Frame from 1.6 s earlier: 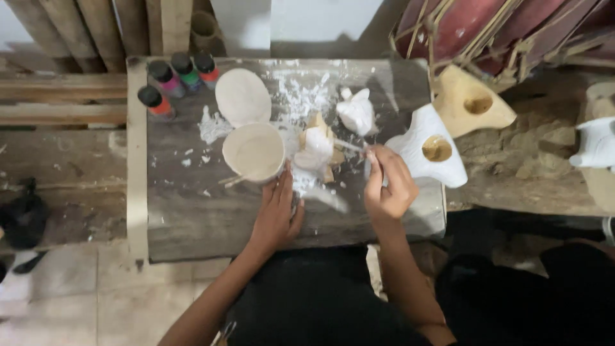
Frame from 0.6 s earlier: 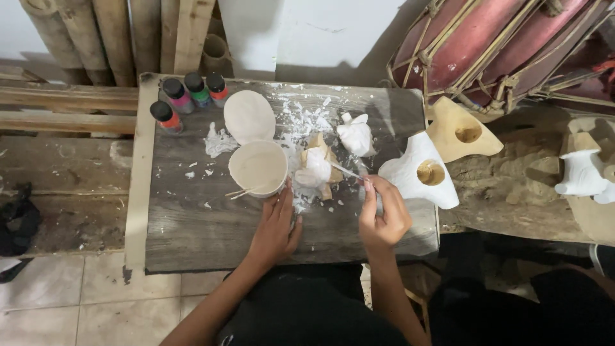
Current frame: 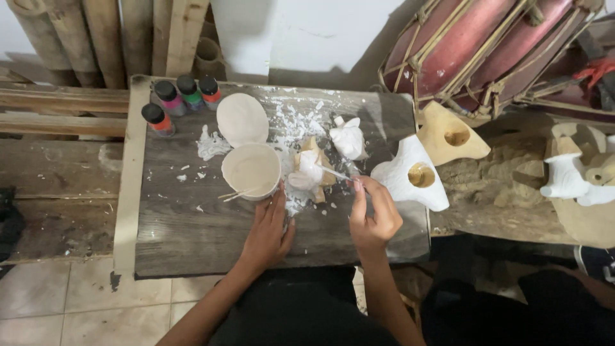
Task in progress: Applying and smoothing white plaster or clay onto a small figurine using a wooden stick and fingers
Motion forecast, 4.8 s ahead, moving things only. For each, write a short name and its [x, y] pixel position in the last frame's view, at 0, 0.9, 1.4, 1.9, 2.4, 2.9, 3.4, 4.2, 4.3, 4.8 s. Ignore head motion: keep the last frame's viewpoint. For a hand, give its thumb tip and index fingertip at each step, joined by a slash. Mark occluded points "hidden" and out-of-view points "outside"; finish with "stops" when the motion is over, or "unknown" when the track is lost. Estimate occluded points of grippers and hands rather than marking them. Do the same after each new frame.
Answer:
thin white-handled brush: [340, 175] [334, 174] [350, 160] [349, 173] [357, 191] [343, 187] [345, 190] [359, 189] [357, 190] [345, 200]
left hand: [295, 220]/[285, 188] [297, 222]/[288, 190] [295, 222]/[287, 189] [298, 223]/[289, 190] [298, 223]/[290, 192] [294, 232]/[282, 196] [291, 243]/[285, 209] [307, 230]/[298, 210] [300, 225]/[297, 206] [281, 223]/[276, 198]
right hand: [359, 180]/[354, 180] [350, 180]/[346, 181] [372, 169]/[368, 167] [367, 182]/[360, 179] [375, 198]/[369, 195] [364, 188]/[356, 189] [371, 197]/[365, 193] [380, 195]/[377, 194] [379, 195]/[374, 195] [371, 205]/[363, 203]

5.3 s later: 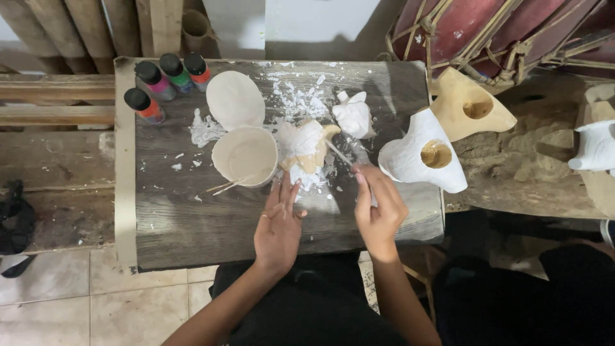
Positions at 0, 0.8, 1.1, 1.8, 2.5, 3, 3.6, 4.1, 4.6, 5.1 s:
thin white-handled brush: [342, 157] [324, 176] [325, 181] [251, 157] [293, 152] [331, 165] [319, 171] [325, 176] stops
left hand: [282, 207]/[281, 176] [292, 201]/[280, 167] [296, 201]/[286, 167] [291, 224]/[283, 192] [291, 216]/[291, 186] [289, 207]/[294, 183] [289, 206]/[291, 181] stops
right hand: [361, 172]/[354, 171] [341, 200]/[333, 197] [348, 199]/[341, 198] [261, 160]/[256, 156] [327, 143]/[317, 143] [368, 175]/[358, 170] [345, 193]/[339, 187] [353, 197]/[345, 190] [351, 195]/[346, 191] [351, 189]/[344, 185]

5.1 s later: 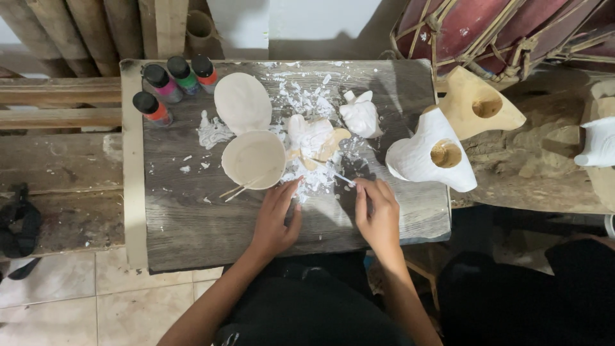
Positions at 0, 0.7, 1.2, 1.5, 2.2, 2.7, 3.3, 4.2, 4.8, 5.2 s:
right hand: [361, 186]/[354, 183] [361, 192]/[355, 190] [362, 195]/[355, 193] [353, 185]/[347, 183] [359, 200]/[354, 196] [365, 198]/[359, 195] [360, 196]/[354, 193] [366, 190]/[360, 186] stops

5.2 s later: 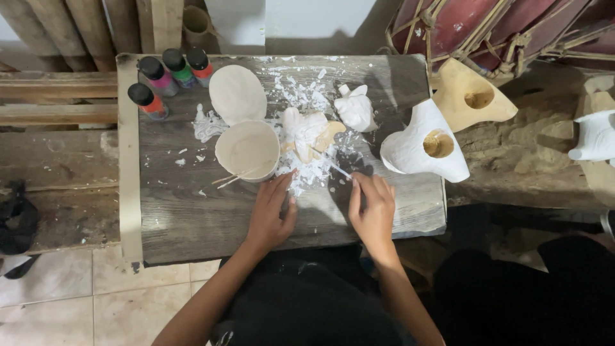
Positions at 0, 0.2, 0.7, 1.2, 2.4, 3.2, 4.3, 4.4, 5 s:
thin white-handled brush: [333, 165] [336, 170] [335, 163] [337, 170] [341, 158] [265, 145] [293, 140] [312, 141] [344, 151]
right hand: [355, 181]/[351, 179] [357, 186]/[352, 183] [359, 182]/[353, 178] [358, 187]/[352, 187] [362, 174]/[357, 171] [296, 142]/[288, 136] [325, 133]/[320, 134] [349, 137]/[342, 137] [370, 163]/[367, 164]

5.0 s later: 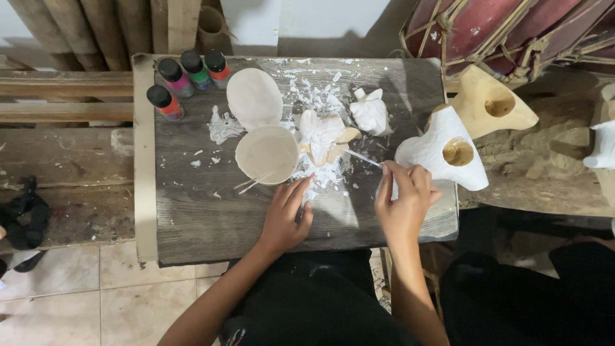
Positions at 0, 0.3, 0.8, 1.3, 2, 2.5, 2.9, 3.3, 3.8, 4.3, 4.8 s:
thin white-handled brush: [361, 157] [356, 161] [354, 171] [352, 177] [351, 176] [352, 177] [351, 176] [350, 177] [350, 181] [346, 177] [348, 175]
right hand: [387, 169]/[384, 170] [383, 172]/[379, 175] [377, 183]/[374, 184] [375, 188]/[372, 189] [373, 188]/[371, 190] [372, 190]/[370, 195] [372, 190]/[369, 195] [370, 189]/[368, 194] [368, 193]/[366, 198] [367, 188]/[365, 193] [369, 186]/[367, 189]

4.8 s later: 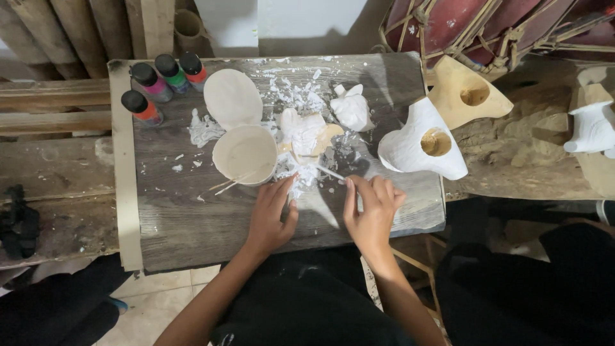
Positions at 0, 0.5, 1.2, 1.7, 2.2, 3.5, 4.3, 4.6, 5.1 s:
thin white-handled brush: [328, 171] [331, 178] [333, 177] [332, 177] [324, 172] hidden [342, 164] [345, 159] [344, 171]
right hand: [349, 181]/[348, 184] [351, 188]/[347, 191] [353, 187]/[350, 191] [352, 187]/[350, 189] [345, 179]/[345, 181] [250, 140]/[253, 154] [373, 175]/[366, 172] [371, 172]/[366, 171] [364, 181]/[362, 178]

